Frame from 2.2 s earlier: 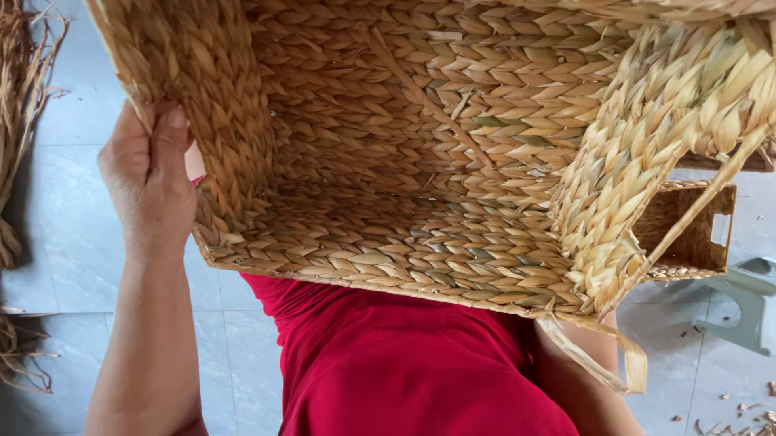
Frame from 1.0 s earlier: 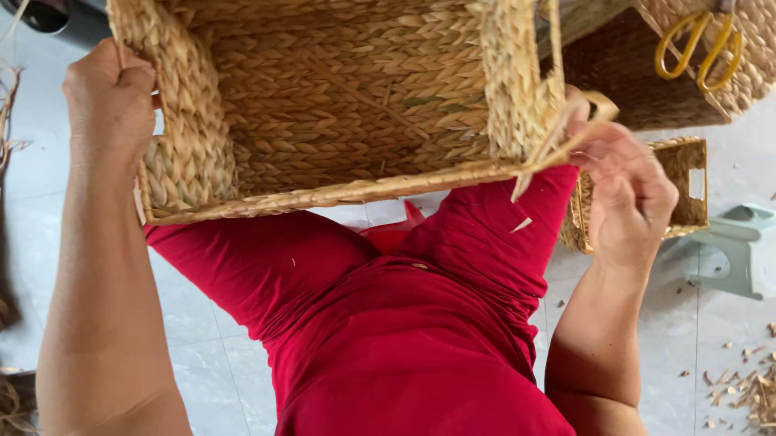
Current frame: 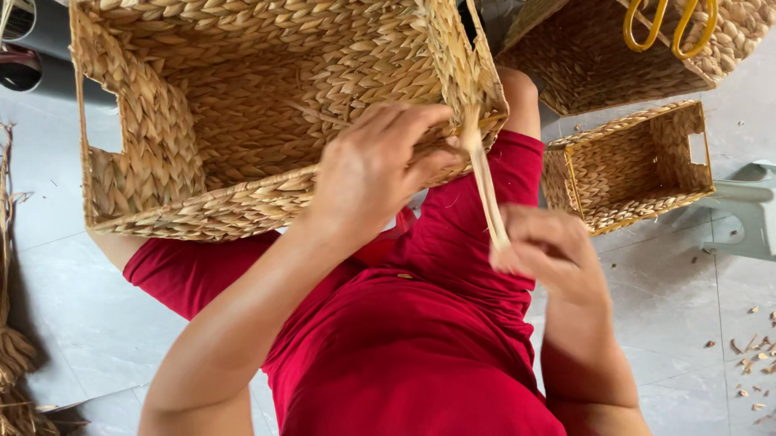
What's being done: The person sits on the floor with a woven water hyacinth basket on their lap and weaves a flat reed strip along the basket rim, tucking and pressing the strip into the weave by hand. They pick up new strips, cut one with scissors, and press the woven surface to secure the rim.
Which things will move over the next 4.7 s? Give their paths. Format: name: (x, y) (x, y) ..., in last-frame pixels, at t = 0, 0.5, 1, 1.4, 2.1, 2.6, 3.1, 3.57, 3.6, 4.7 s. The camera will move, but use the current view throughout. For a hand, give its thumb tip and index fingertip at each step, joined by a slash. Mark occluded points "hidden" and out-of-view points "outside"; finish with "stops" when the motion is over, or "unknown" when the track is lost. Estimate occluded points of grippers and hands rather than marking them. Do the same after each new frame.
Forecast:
large woven water hyacinth basket: (281, 103) (281, 101) (279, 100) (281, 98) (278, 99) (275, 102) (276, 100) (275, 105) (270, 106) (271, 90)
flat reed strip: (487, 200) (432, 196) (516, 250) (525, 272) (509, 148) (496, 54) (475, 62) (464, 59) (465, 64) (495, 206)
left hand: (448, 158)/(433, 121) (444, 131)/(443, 124) (447, 151)/(453, 122) (442, 148)/(462, 122) (477, 128)/(462, 128) (469, 147)/(453, 135) (463, 152)/(449, 116) (456, 136)/(447, 123) (455, 138)/(444, 124) (446, 124)/(427, 129)
right hand: (512, 248)/(513, 251) (446, 194)/(450, 176) (495, 242)/(514, 238) (498, 267)/(519, 258) unknown

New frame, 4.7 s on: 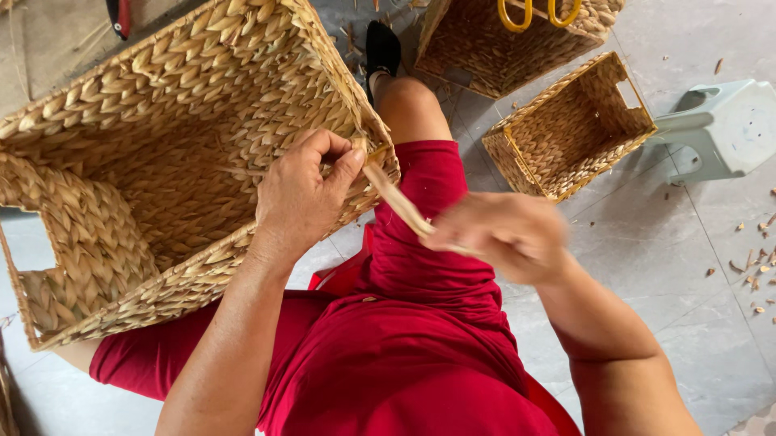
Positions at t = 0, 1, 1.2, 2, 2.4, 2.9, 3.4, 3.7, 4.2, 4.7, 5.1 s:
flat reed strip: (415, 220) (488, 212) (494, 151) (416, 100) (387, 80) (375, 97) (371, 100) (366, 99) (375, 107) (447, 207) (513, 157)
left hand: (360, 153)/(348, 160) (378, 172)/(376, 154) (388, 165)/(376, 151) (386, 131)/(380, 137) (403, 148)/(380, 149) (398, 157)/(369, 144) (390, 152)/(376, 143) (386, 146)/(377, 145) (388, 138)/(378, 151) (394, 140)/(382, 155) (396, 162)/(392, 148)
right hand: (467, 230)/(468, 230) (445, 205)/(438, 189) (427, 145)/(424, 141) unknown

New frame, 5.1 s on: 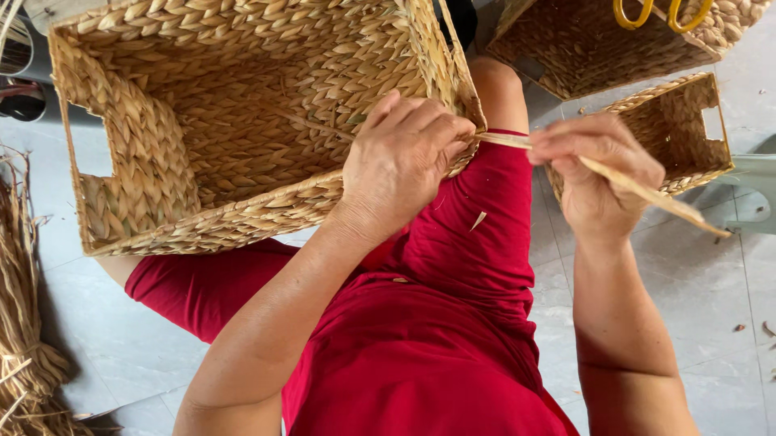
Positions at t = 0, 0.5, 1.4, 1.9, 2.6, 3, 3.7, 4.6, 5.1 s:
flat reed strip: (600, 167) (502, 41) (472, 84) (465, 90) (533, 138) (504, 32) (396, 105) (541, 72) (524, 59)
left hand: (466, 146)/(465, 130) (470, 135)/(458, 121) (470, 146)/(451, 112) (467, 117)/(447, 122) (464, 146)/(445, 126) (476, 131)/(465, 104) (387, 54)/(404, 85) (436, 127)/(440, 110) (443, 124)/(445, 104)
right hand: (557, 155)/(554, 142) outside/(522, 5) (460, 81)/(438, 65) (473, 144)/(486, 139) (574, 133)/(562, 135) (506, 54)/(501, 46) (480, 114)/(470, 102) (574, 37)/(568, 25) (504, 39)/(512, 53)

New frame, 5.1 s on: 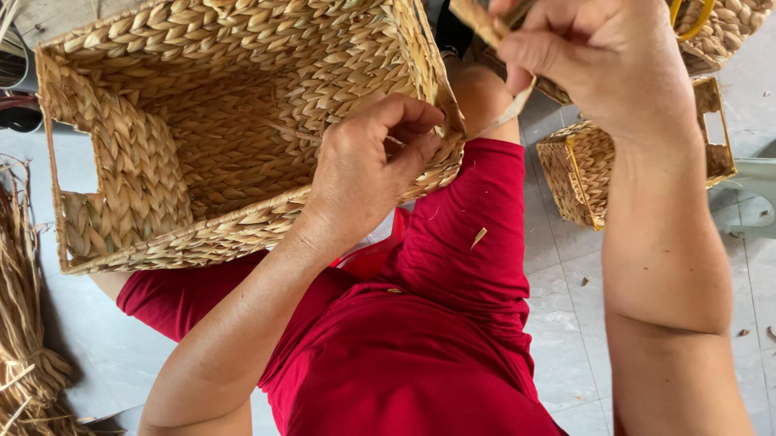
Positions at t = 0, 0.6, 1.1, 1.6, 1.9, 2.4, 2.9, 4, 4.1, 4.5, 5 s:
large woven water hyacinth basket: (242, 121) (243, 121) (241, 121) (246, 119) (246, 118) (246, 118) (244, 120) (238, 121) (235, 118) (226, 114) (225, 113)
flat reed strip: (515, 67) (467, 98) (456, 120) (466, 117) (475, 124) (473, 133) (461, 135) (445, 138) (433, 147) (425, 134) (421, 142)
left hand: (434, 134)/(436, 113) (426, 111)/(419, 104) (435, 108)/(424, 100) (443, 115)/(433, 106) (448, 119)/(439, 110) (454, 133)/(444, 127) (448, 143)/(446, 140) (439, 139)/(428, 121) (433, 138)/(423, 123) (424, 138)/(421, 139) (425, 143)/(425, 126)
right hand: (495, 46)/(503, 60) (474, 91)/(467, 83) (462, 120)/(458, 113) (468, 119)/(461, 106) (471, 122)/(463, 110) (470, 129)/(464, 123) (467, 137)/(465, 130) (453, 140)/(456, 128) stops

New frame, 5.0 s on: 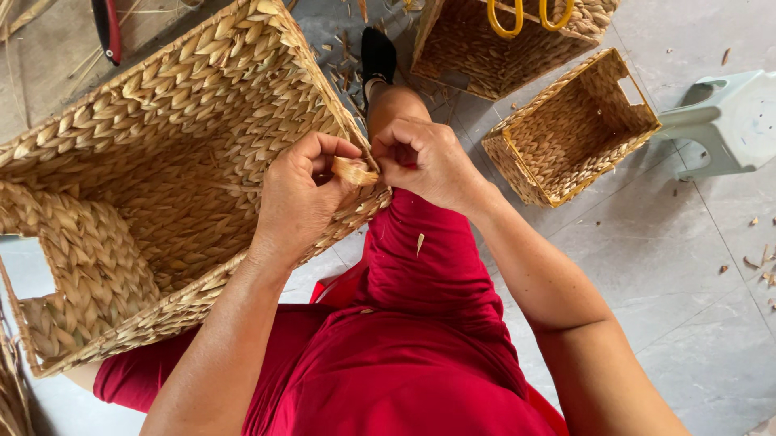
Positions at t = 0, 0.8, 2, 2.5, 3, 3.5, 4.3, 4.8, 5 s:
large woven water hyacinth basket: (164, 191) (174, 190) (177, 197) (178, 196) (178, 196) (179, 194) stops
flat reed strip: (355, 172) (406, 152) (444, 146) (430, 190) (411, 151) (400, 145) (364, 136) (310, 151) (333, 118)
left hand: (358, 173)/(354, 158) (363, 165)/(363, 159) (362, 186)/(353, 171) (367, 179)/(359, 167) (365, 171)/(370, 154) (379, 149)/(388, 138) (334, 133)/(330, 132) (288, 155)/(279, 148) (306, 176)/(305, 173)
right hand: (385, 162)/(382, 154) (436, 132)/(435, 119) (472, 143)/(479, 143) (442, 206)/(435, 196) (414, 159)/(431, 161) (405, 153)/(418, 155) (414, 157)/(423, 140) (335, 153)/(324, 134) (336, 125)/(326, 115)

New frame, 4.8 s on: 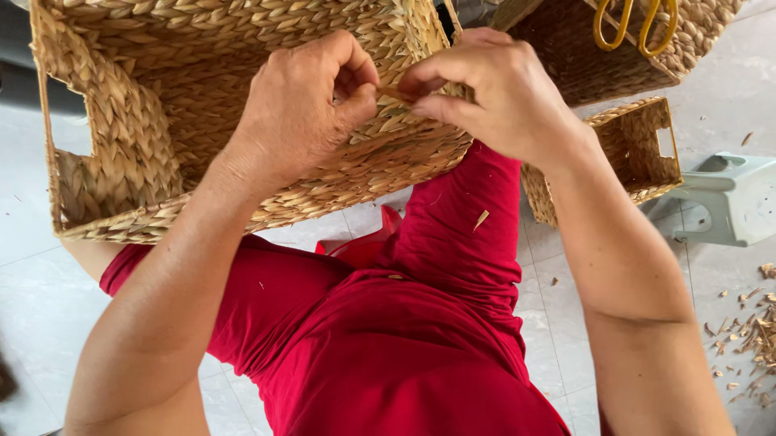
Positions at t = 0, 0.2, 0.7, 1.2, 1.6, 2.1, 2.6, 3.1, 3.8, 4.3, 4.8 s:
flat reed strip: (395, 93) (429, 66) (454, 110) (445, 126) (441, 122) (433, 130) (447, 134) (438, 136) (436, 138) (385, 126) (385, 127)
left hand: (372, 90)/(363, 81) (387, 117)/(390, 111) (437, 165)/(454, 127) (437, 160)/(447, 133) (449, 138)/(450, 127) (408, 183)/(402, 175) (418, 140)/(417, 123) (407, 122)/(419, 120) (410, 106)/(413, 107) (360, 125)/(354, 119) (362, 126)/(357, 122)
right hand: (420, 103)/(417, 78) (431, 73)/(423, 60) (478, 89)/(455, 93) (467, 103)/(450, 113) (463, 110)/(448, 104) (461, 131)/(457, 116) (460, 138)/(474, 130) (455, 148)/(464, 148) (457, 135)/(472, 129) (459, 126)/(471, 91) (455, 127)/(466, 85)

